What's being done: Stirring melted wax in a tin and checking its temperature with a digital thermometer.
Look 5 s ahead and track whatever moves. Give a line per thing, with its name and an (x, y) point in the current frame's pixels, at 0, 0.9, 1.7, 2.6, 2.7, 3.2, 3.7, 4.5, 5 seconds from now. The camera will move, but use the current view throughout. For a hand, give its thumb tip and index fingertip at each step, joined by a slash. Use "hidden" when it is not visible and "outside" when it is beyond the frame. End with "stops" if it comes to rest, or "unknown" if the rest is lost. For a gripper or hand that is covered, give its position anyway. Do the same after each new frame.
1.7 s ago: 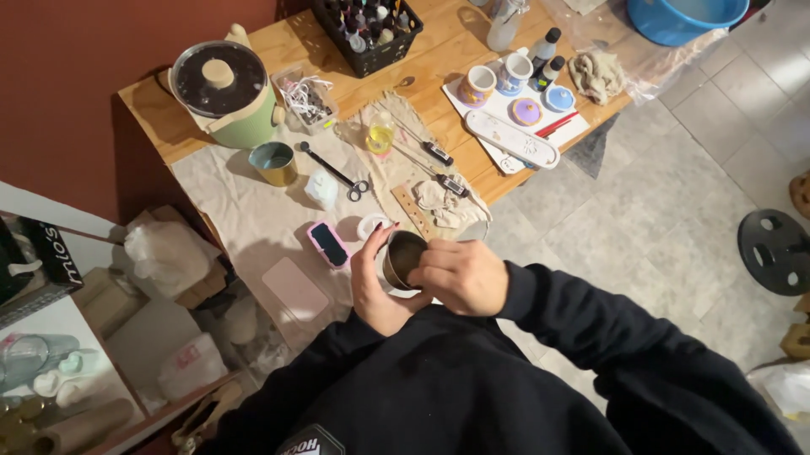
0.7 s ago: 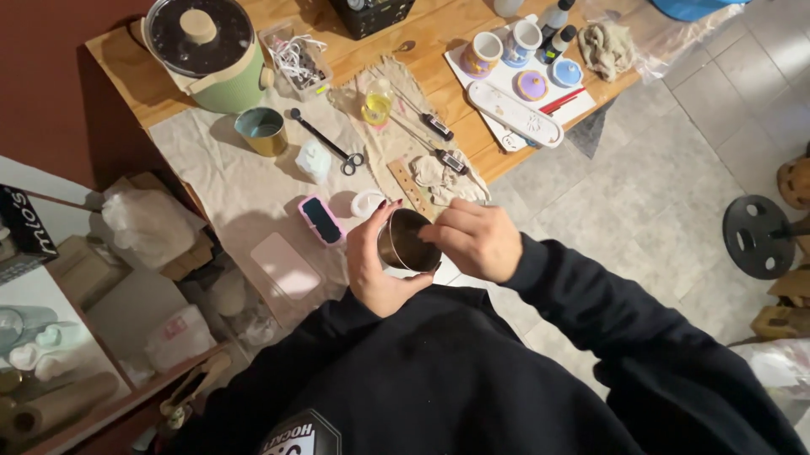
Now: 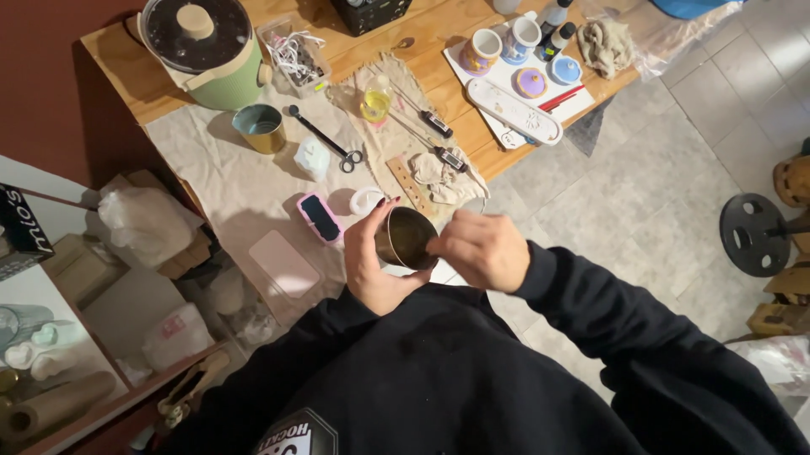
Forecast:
right hand: (446, 255)/(430, 250) (440, 245)/(428, 238) (440, 250)/(428, 243) (439, 239)/(428, 233) (424, 239)/(414, 231) (425, 261)/(411, 253) (437, 268)/(422, 261) (435, 266)/(420, 257) (440, 254)/(431, 249)

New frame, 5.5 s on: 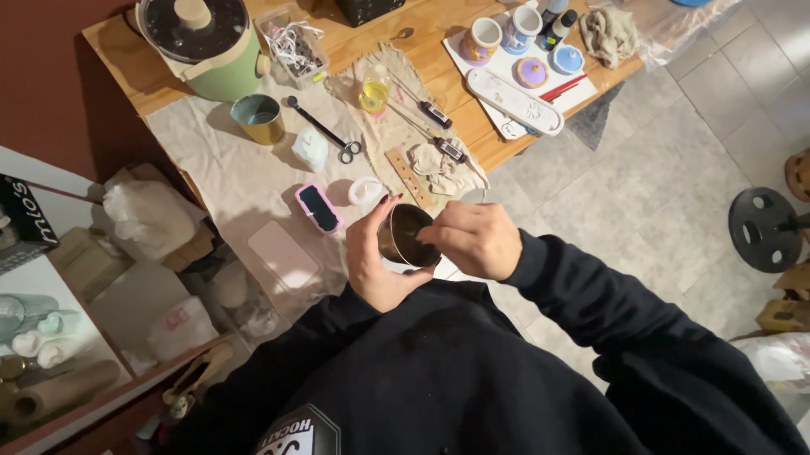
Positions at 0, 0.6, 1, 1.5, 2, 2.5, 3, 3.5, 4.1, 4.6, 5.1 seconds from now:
right hand: (439, 239)/(425, 234) (440, 248)/(425, 243) (435, 244)/(423, 239) (438, 247)/(428, 244) (436, 234)/(428, 229) (421, 241)/(408, 234) (434, 259)/(419, 251) (438, 239)/(425, 233) (429, 256)/(412, 245) (439, 253)/(427, 251) (437, 234)/(422, 228)

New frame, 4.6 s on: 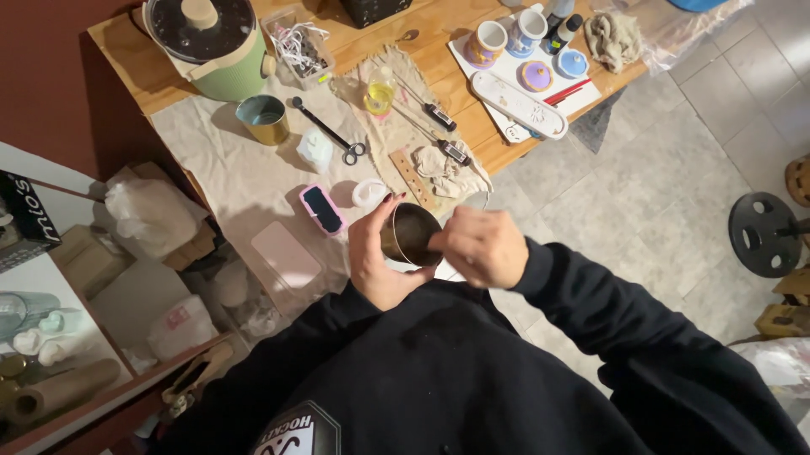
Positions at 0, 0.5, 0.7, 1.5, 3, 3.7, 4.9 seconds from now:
right hand: (444, 252)/(432, 250) (442, 233)/(427, 227) (431, 258)/(418, 250) (438, 256)/(425, 250) (433, 253)/(418, 245) (432, 242)/(421, 233) (435, 229)/(424, 219)

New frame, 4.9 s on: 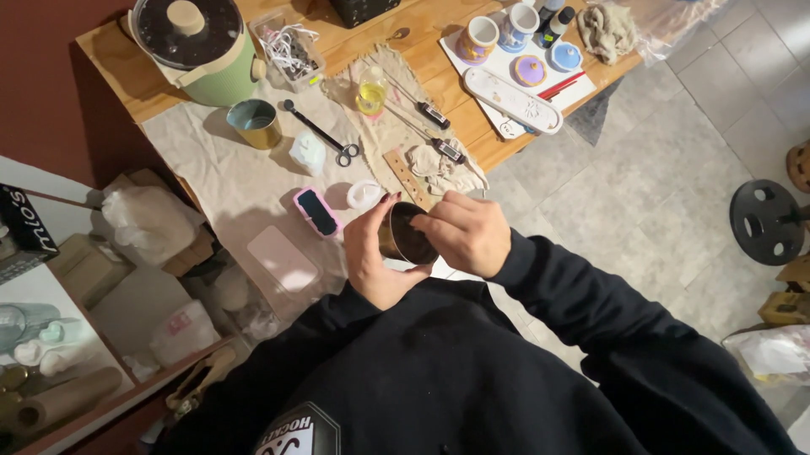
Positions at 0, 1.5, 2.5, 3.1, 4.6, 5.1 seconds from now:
right hand: (429, 229)/(418, 219) (421, 227)/(410, 214) (438, 240)/(414, 226) (425, 228)/(410, 217) (431, 260)/(419, 250) (442, 242)/(427, 233)

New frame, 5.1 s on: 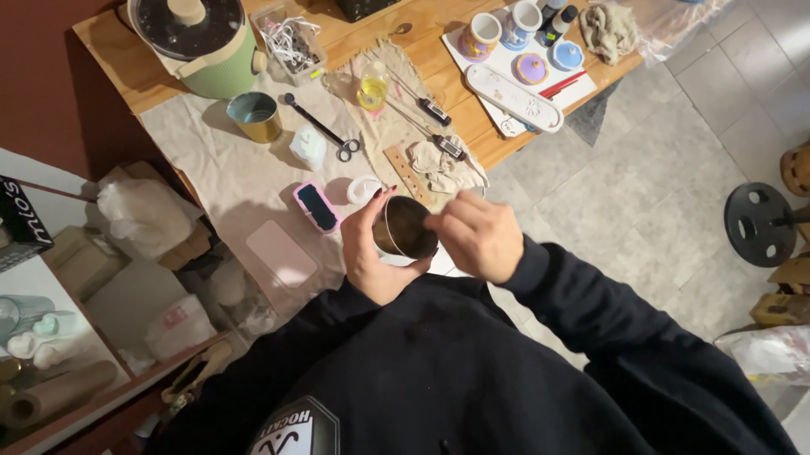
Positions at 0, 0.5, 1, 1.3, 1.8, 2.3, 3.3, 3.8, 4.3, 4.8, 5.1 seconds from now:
right hand: (444, 234)/(428, 225) (435, 224)/(421, 214) (425, 237)/(413, 230) (437, 229)/(423, 219) (429, 240)/(415, 229) (442, 240)/(430, 232) (429, 248)/(415, 240) (437, 250)/(424, 244) (438, 234)/(430, 228) (434, 229)/(422, 220) (440, 238)/(429, 233)

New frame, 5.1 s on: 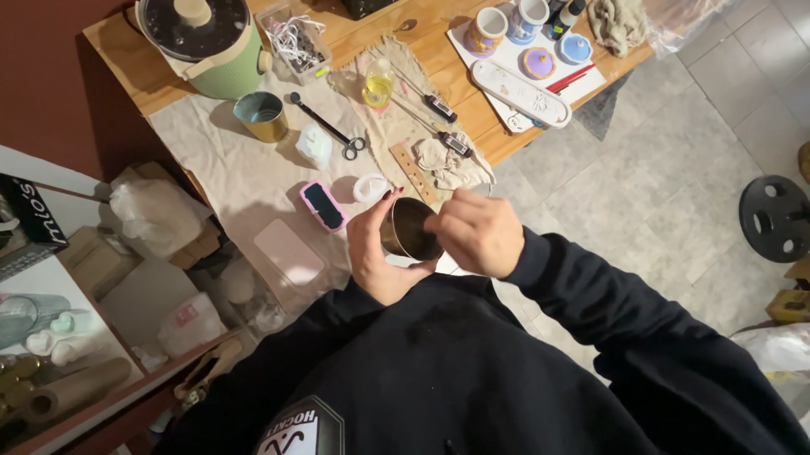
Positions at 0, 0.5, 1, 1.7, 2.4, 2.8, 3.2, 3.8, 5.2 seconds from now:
gold metal tin of melted wax: (410, 229) (410, 230) (405, 227) (410, 226) (409, 226) (405, 224) (405, 225) (406, 228) (413, 192)
left hand: (432, 249)/(391, 194) (431, 253)/(392, 195) (428, 252)/(392, 195) (430, 247)/(391, 191) (429, 246)/(389, 192) (427, 248)/(386, 189) (427, 246)/(387, 190) (429, 250)/(387, 192) (438, 212)/(375, 149)
right hand: (440, 235)/(429, 230) (434, 222)/(423, 213) (425, 234)/(413, 225) (441, 224)/(427, 215) (441, 236)/(432, 227) (435, 246)/(423, 239) (435, 239)/(426, 234) (437, 230)/(424, 223) (496, 222)/(488, 213)

